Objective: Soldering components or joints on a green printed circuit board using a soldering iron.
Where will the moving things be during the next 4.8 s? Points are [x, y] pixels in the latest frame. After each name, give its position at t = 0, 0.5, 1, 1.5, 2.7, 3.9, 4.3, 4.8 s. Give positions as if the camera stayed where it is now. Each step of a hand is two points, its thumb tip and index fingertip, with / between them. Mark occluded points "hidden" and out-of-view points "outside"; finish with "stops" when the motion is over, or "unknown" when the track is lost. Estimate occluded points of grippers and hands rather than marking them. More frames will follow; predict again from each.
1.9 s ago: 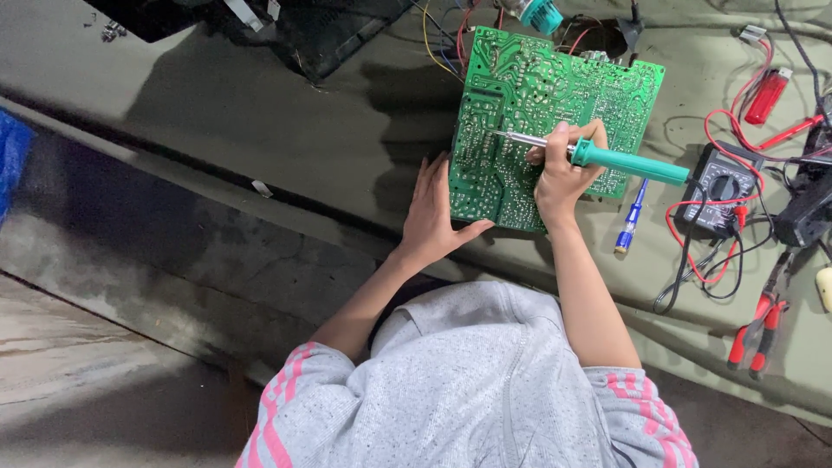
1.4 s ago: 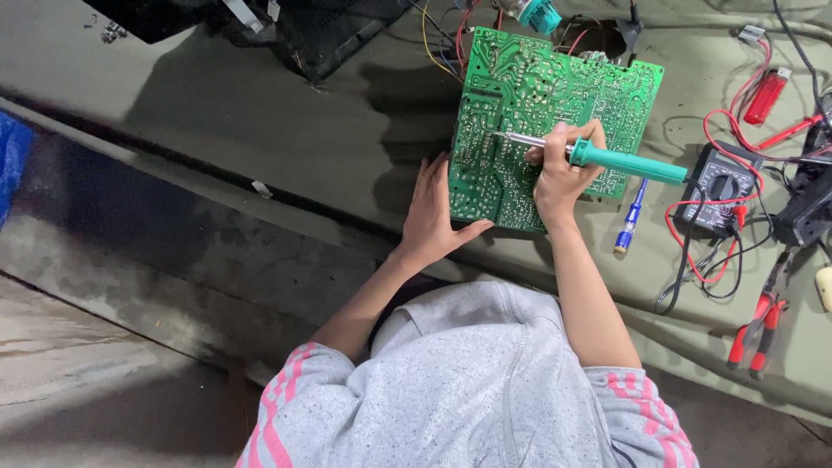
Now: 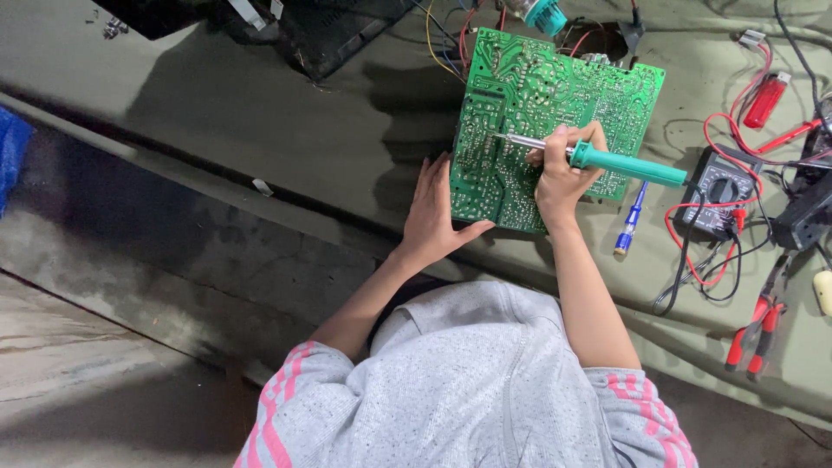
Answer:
left hand: [494, 223]/[449, 156] [494, 223]/[449, 155] [495, 223]/[451, 155] [494, 223]/[450, 155] [496, 225]/[450, 155] [494, 222]/[448, 155] [493, 224]/[446, 154] [462, 226]/[443, 194]

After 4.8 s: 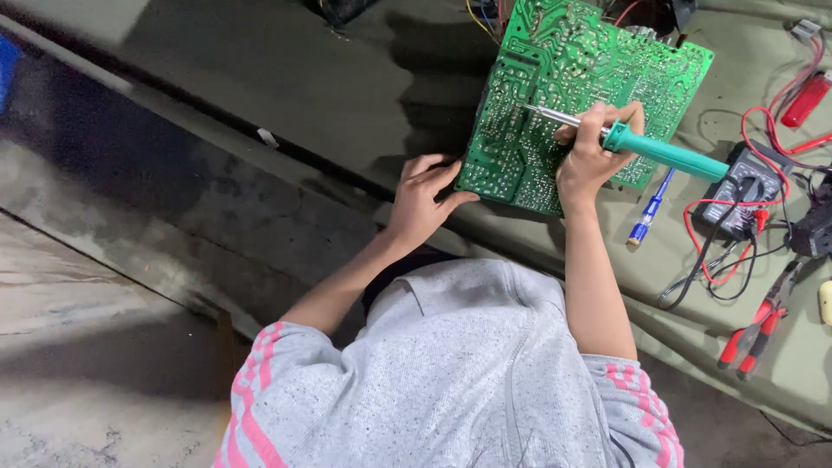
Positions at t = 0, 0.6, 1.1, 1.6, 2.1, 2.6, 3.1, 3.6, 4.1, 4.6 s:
left hand: [478, 200]/[462, 164] [461, 182]/[465, 198] [461, 179]/[459, 202] [461, 178]/[456, 200] stops

